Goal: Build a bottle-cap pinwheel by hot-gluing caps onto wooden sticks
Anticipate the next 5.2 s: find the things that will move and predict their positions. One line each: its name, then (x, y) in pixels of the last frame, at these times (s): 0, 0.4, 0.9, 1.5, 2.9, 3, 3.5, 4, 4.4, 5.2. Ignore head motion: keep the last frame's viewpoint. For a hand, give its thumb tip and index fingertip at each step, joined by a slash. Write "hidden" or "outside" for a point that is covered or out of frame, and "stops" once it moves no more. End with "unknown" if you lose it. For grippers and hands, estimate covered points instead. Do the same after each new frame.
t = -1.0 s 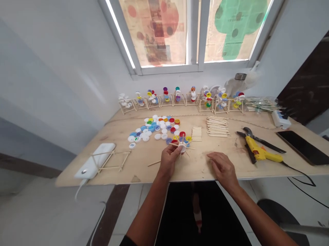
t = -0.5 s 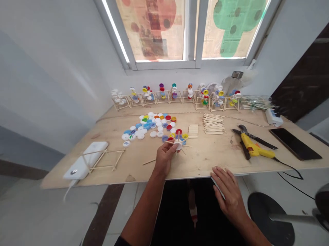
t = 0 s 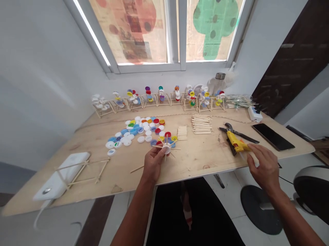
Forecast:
white cap hub with wooden spokes: (167, 148) (168, 150) (168, 149) (167, 150) (150, 148) (152, 148) (154, 150) (156, 152) (161, 155) (160, 154)
yellow hot glue gun: (237, 143) (236, 143) (237, 143) (223, 146) (202, 150) (202, 149) (202, 151) (204, 153) (200, 153) (189, 157)
left hand: (166, 150)/(166, 147) (168, 150)/(168, 147) (168, 150)/(168, 147) (168, 150)/(167, 148) (151, 149)/(151, 148) (153, 149)/(152, 147) (157, 153)/(152, 149) (159, 156)/(155, 151) (165, 158)/(159, 155) (163, 158)/(157, 156)
right hand: (249, 155)/(248, 145) (242, 149)/(240, 139) (240, 149)/(237, 141) (212, 151)/(210, 146) (198, 155)/(196, 152) (198, 155)/(196, 152) (197, 157)/(194, 156) (196, 157)/(195, 154) (193, 158)/(192, 157) (182, 163)/(182, 164)

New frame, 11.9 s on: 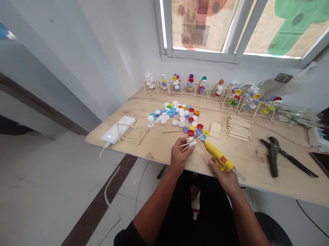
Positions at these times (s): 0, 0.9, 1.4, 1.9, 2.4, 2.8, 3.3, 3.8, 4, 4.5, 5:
white cap hub with wooden spokes: (192, 141) (193, 142) (192, 142) (192, 142) (192, 142) (192, 142) (191, 141) (192, 141) (192, 141) (182, 137) (181, 137)
yellow hot glue gun: (220, 157) (219, 157) (219, 157) (219, 157) (219, 157) (220, 156) (222, 157) (267, 162) (285, 164) (279, 163) (282, 164)
left hand: (196, 147)/(190, 141) (197, 148)/(191, 141) (197, 148)/(191, 142) (197, 148)/(191, 142) (197, 148)/(190, 142) (196, 148)/(190, 141) (195, 147)/(189, 142) (195, 147)/(189, 143) (195, 146)/(188, 143) (183, 141)/(178, 136) (180, 140)/(177, 136)

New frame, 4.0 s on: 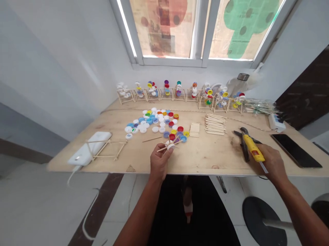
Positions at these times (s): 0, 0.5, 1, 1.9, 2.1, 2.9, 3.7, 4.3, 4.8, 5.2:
white cap hub with wooden spokes: (170, 145) (160, 143) (159, 143) (159, 143) (163, 144) (172, 146) stops
purple bottle cap: hidden (175, 140) (175, 140) (185, 142) (190, 145) (184, 144) stops
left hand: (174, 149)/(168, 147) (161, 146)/(157, 142) (158, 146)/(156, 142) (159, 147)/(157, 143) (165, 148)/(162, 144) (174, 149)/(171, 145) stops
right hand: (253, 155)/(252, 149) (255, 156)/(251, 146) (202, 145)/(202, 141) (186, 145)/(183, 140) (191, 149)/(188, 143) (187, 145)/(188, 142) (184, 148)/(185, 142) (187, 150)/(185, 143) (185, 148)/(182, 145) (184, 148)/(181, 145)

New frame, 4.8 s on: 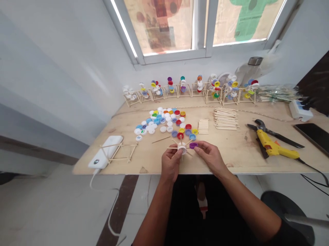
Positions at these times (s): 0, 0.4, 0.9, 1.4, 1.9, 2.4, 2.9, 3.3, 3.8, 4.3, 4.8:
white cap hub with wooden spokes: (181, 148) (182, 148) (182, 148) (182, 148) (182, 148) (183, 148) (182, 148) (183, 149) (186, 151) (180, 155) (170, 153)
purple bottle cap: (193, 146) (193, 146) (193, 146) (193, 146) (193, 148) (193, 148) (193, 149) (194, 148) (196, 152) (189, 157) (179, 153)
left hand: (182, 151)/(179, 146) (182, 151)/(179, 146) (182, 151)/(179, 146) (182, 150)/(179, 146) (182, 151)/(180, 146) (183, 151)/(180, 146) (184, 151)/(181, 146) (183, 152)/(180, 146) (187, 155)/(183, 148) (182, 160)/(179, 151) (170, 156)/(169, 150)
right hand: (194, 148)/(191, 144) (194, 148)/(190, 145) (196, 148)/(194, 142) (194, 149)/(191, 147) (193, 149)/(191, 148) (193, 149)/(191, 149) (194, 150)/(191, 149) (198, 153)/(196, 145) (198, 150)/(196, 147) (191, 151)/(190, 152) (189, 137)/(187, 137)

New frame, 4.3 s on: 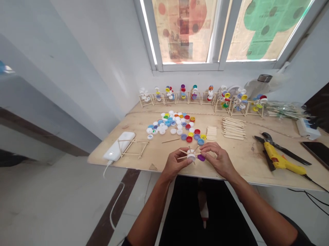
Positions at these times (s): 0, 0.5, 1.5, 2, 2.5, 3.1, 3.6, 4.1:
white cap hub with wooden spokes: (191, 156) (181, 153) (177, 150) (176, 150) (180, 149) (190, 148) (194, 150) (193, 150)
purple bottle cap: (201, 157) (192, 154) (187, 150) (187, 150) (190, 149) (199, 150) (203, 153) (202, 154)
translucent blue bottle cap: (184, 137) (184, 137) (184, 137) (184, 136) (201, 144) (206, 151) stops
left hand: (193, 161)/(190, 153) (182, 155)/(180, 151) (176, 152)/(175, 148) (176, 151)/(175, 148) (181, 151)/(178, 147) (191, 151)/(188, 147) (195, 155)/(193, 149) (194, 154)/(192, 149)
right hand: (202, 153)/(201, 155) (200, 141)/(197, 141) (188, 139)/(187, 137) (182, 138)/(183, 135) (201, 147)/(200, 141) (204, 152)/(203, 143) (195, 154)/(195, 146) (214, 150)/(212, 142)

